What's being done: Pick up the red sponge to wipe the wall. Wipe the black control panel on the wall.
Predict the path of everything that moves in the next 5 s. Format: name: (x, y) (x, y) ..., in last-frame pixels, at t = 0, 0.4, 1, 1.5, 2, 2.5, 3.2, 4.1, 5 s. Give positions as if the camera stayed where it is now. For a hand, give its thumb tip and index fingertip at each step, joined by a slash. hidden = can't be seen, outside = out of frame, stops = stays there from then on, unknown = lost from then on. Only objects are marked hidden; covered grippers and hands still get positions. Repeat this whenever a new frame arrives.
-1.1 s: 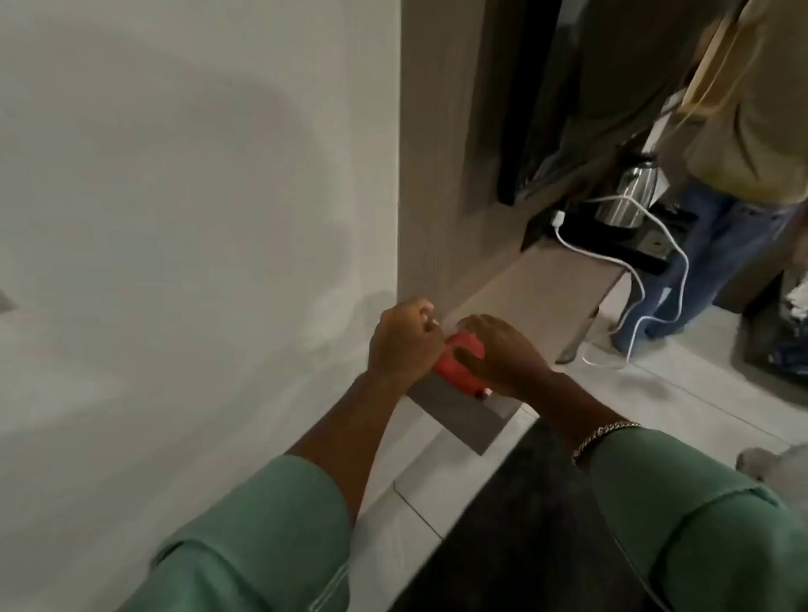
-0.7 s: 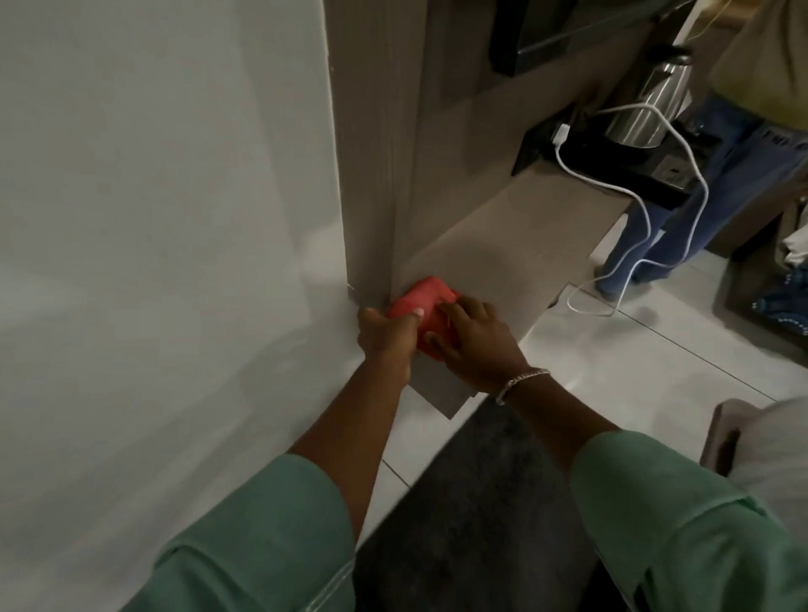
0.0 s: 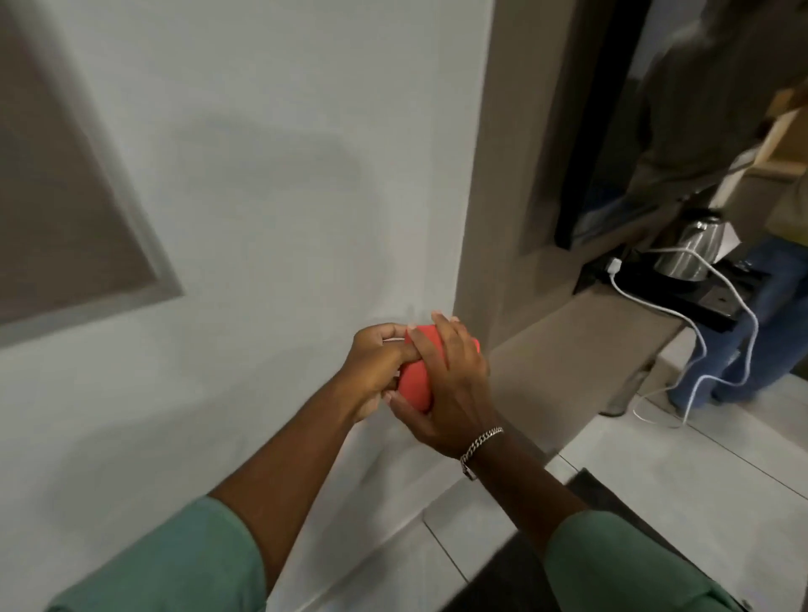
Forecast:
red sponge cloth: (432, 368) outside outside outside outside outside outside outside outside
left hand: (421, 345)/(420, 334) outside unknown
right hand: (382, 393)/(406, 330) outside outside outside outside outside outside outside outside

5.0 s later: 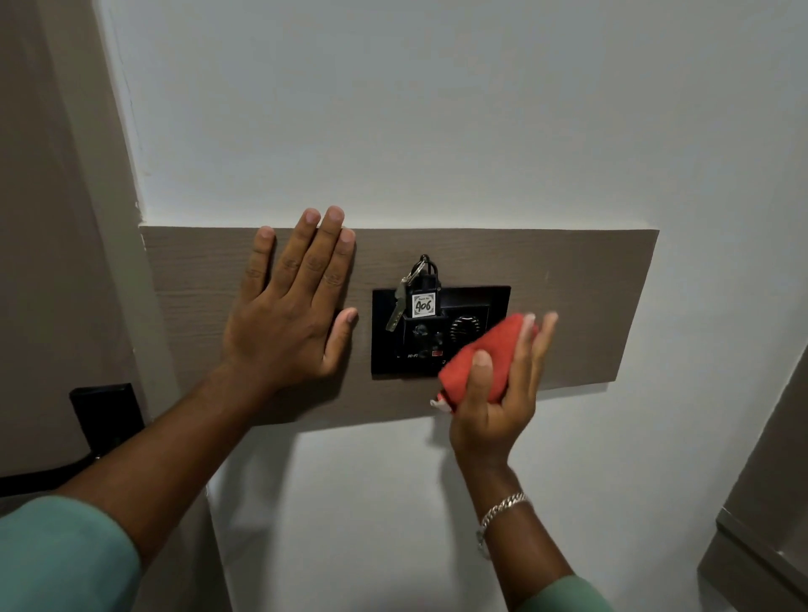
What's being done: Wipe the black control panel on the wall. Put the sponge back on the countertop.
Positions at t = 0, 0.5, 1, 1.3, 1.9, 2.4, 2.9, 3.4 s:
red sponge cloth: (487, 361) (445, 331) (441, 337) (478, 331) (497, 315) (531, 348) (726, 511) outside
left hand: (348, 299)/(339, 222) (350, 298)/(338, 222) (348, 298)/(337, 221) (350, 299)/(338, 222) (351, 302)/(339, 221) (530, 396)/(516, 361) (704, 468)/(701, 479) outside
right hand: (477, 343)/(520, 303) (402, 321)/(448, 275) (391, 357)/(415, 309) (457, 323)/(477, 283) (450, 321)/(446, 294) (518, 349)/(512, 312) (736, 502)/(710, 480) outside

